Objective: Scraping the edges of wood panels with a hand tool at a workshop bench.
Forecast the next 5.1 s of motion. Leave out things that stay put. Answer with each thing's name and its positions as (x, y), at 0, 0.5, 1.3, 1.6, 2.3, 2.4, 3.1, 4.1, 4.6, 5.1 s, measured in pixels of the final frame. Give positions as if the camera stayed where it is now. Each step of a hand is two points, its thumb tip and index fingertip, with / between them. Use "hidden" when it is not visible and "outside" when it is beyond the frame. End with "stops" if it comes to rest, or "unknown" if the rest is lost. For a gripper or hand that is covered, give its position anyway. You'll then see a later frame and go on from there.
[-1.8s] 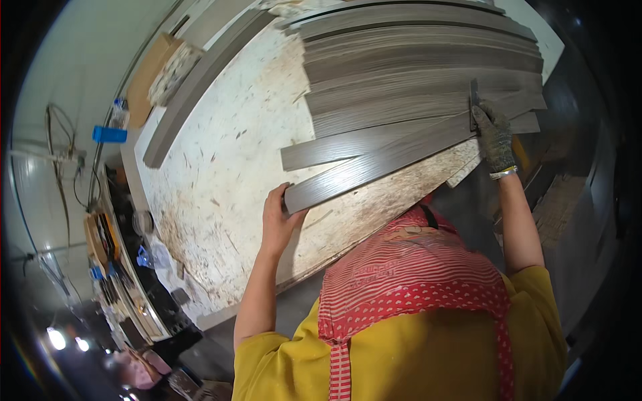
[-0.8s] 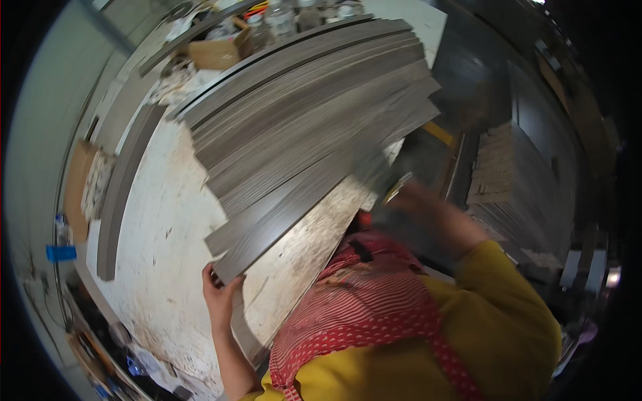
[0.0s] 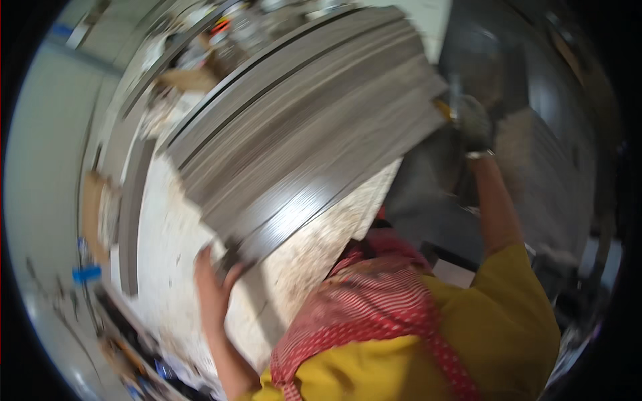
flat metal scraper blade: (454, 98) (459, 104) (423, 153) (364, 177) (397, 150) (399, 148) (424, 126) (404, 152) (262, 265) (271, 249)
gray wood-grain strip: (346, 180) (266, 215) (136, 210) (136, 216) stops
gray wood-grain strip: (326, 176) (326, 176) (326, 176) (326, 176) (379, 164) (371, 172) (349, 178) (344, 189) (368, 163) (362, 152)
left hand: (239, 269)/(211, 245) (270, 235)/(243, 214) (141, 230)/(133, 229) (160, 234)/(153, 228) (265, 295)/(243, 282) (264, 296)/(243, 284) (256, 301)/(237, 285) (233, 293)/(249, 295) (232, 289)/(262, 291) (235, 288)/(250, 284)
right hand: (456, 116)/(458, 100) (458, 118)/(455, 111) (424, 171)/(425, 168) (369, 195)/(371, 189) (284, 263)/(288, 259) (281, 269)/(284, 264) (415, 156)/(412, 143) (406, 164)/(403, 162) (274, 277)/(281, 272) (285, 264)/(274, 253)

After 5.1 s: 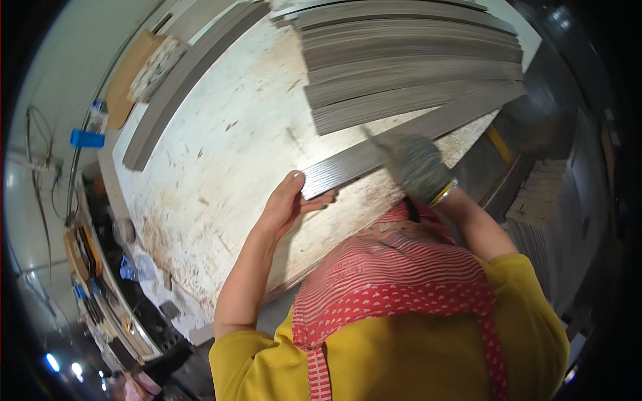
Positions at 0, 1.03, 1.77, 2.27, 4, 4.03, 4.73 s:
flat metal scraper blade: (372, 138) hidden (497, 116) (517, 113) (449, 104) (451, 104) (480, 130)
gray wood-grain strip: (421, 128) (381, 159) (378, 152) (327, 156) outside outside (406, 12)
gray wood-grain strip: (416, 100) (416, 100) (416, 100) (416, 100) (416, 100) (416, 100) (421, 147)
left hand: (301, 171)/(316, 176) (247, 227)/(251, 225) (356, 171)/(349, 142) (301, 178)/(293, 142) outside outside/(208, 4) (298, 166)/(316, 171)
right hand: (378, 160)/(372, 144) (483, 124)/(482, 117) (498, 119)/(494, 124) (515, 126)/(513, 126) (455, 118)/(453, 123) (455, 117)/(452, 122) (480, 139)/(478, 136)

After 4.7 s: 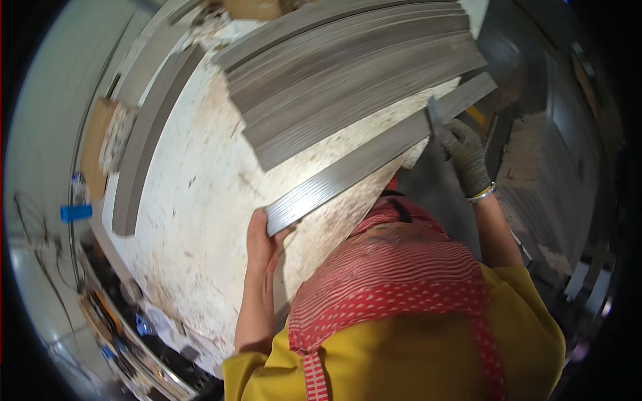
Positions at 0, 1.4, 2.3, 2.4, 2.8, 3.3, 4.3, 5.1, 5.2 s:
flat metal scraper blade: (435, 122) (486, 97) (448, 73) (442, 70) (262, 180) (242, 212) (380, 99) (476, 56) (486, 60)
gray wood-grain strip: (381, 150) (365, 161) (358, 133) (353, 133) (359, 139) (357, 136) (363, 126) (385, 134) (384, 138)
left hand: (259, 208)/(279, 206) (222, 237)/(231, 239) (219, 220)/(212, 207) (219, 218)/(217, 209) (233, 229)/(222, 212) (235, 224)/(219, 205) (220, 212)/(210, 203) (389, 157)/(379, 115) (391, 150)/(391, 114)
right hand: (437, 132)/(435, 128) (484, 102)/(482, 101) (467, 70)/(467, 69) (444, 70)/(441, 69) (283, 185)/(288, 180) (267, 212)/(267, 205) (399, 115)/(392, 106) (474, 73)/(474, 75) (484, 76)/(483, 79)

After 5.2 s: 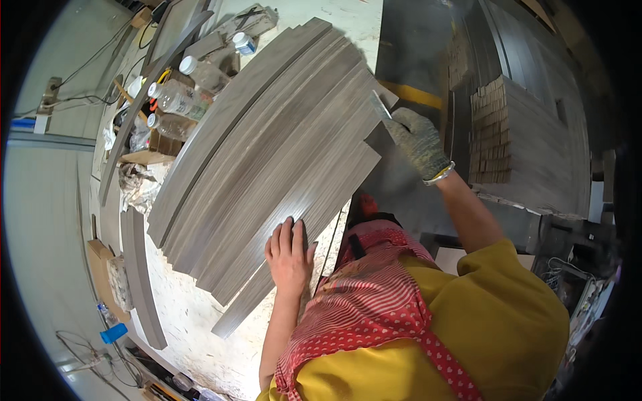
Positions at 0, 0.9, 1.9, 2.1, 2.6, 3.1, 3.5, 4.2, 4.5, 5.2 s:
flat metal scraper blade: (381, 108) (370, 118) (322, 137) (315, 156) (323, 228) (290, 197) (295, 207) stops
gray wood-grain strip: (311, 229) (286, 218) (283, 251) (283, 263) (291, 288) (281, 297) (279, 304) (274, 309) stops
small white bottle with blue label: (244, 44) (244, 44) (244, 44) (244, 44) (244, 44) (244, 44) (244, 44) (241, 50) (223, 134) (260, 197)
small white bottle cap: (240, 39) (240, 39) (240, 39) (240, 39) (240, 39) (240, 39) (240, 39) hidden hidden (245, 61)
left hand: (313, 251)/(298, 223) (283, 248)/(276, 227) (266, 270)/(269, 275) (268, 273)/(272, 275) (279, 293)/(262, 284) (305, 280)/(280, 264) (328, 253)/(303, 234) (312, 246)/(288, 227) (249, 124)/(195, 119) (271, 177)/(244, 178)
right hand: (388, 125)/(391, 124) (378, 134)/(375, 130) (338, 143)/(326, 147) (333, 163)/(324, 166) (340, 229)/(341, 232) (312, 186)/(304, 179) (304, 166)/(289, 155) (240, 57)/(232, 46) (229, 124)/(207, 122) (252, 62)/(236, 58)

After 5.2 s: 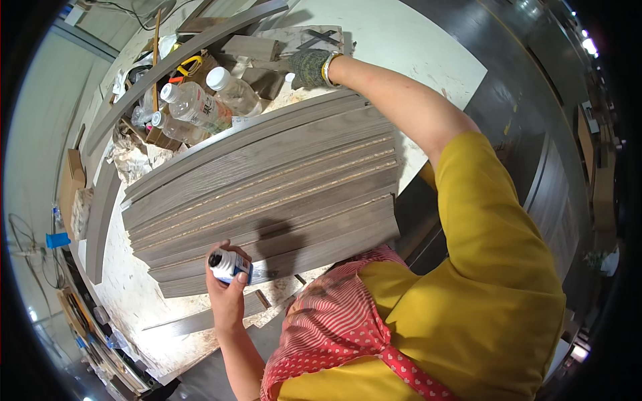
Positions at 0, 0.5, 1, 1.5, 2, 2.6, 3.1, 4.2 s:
small white bottle with blue label: (231, 267) (233, 276) (225, 295) (210, 329) (244, 305) (250, 307) (264, 303) (240, 296)
small white bottle cap: (291, 79) (291, 96) (291, 96) hidden hidden hidden hidden hidden
thin dark metal blade: (318, 39) (318, 39) (317, 37) (316, 17) (243, 305) (241, 318) hidden (273, 283)
left hand: (245, 273)/(224, 241) (255, 283)/(220, 252) (241, 300)/(212, 277) (219, 329)/(193, 319) (256, 314)/(228, 297) (256, 316)/(233, 302) (266, 313)/(248, 298) (244, 304)/(224, 289)
right hand: (295, 90)/(283, 74) (311, 23)/(317, 21) (333, 34)/(337, 34) (326, 25)/(327, 19) (266, 316)/(240, 299) (257, 335)/(239, 318) (263, 326)/(258, 312) (278, 294)/(283, 289)

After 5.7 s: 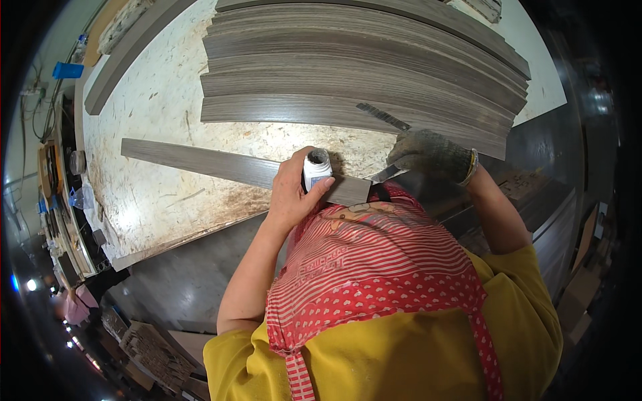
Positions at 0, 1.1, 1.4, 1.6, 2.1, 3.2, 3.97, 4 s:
thin dark metal blade: (384, 174) (382, 176) (381, 175) (382, 174) (385, 175) (382, 186) stops
right hand: (406, 169)/(389, 162) (404, 170)/(387, 164) (398, 169)/(387, 167) (398, 168)/(388, 166) (400, 170)/(390, 165) (397, 185)/(388, 186) stops

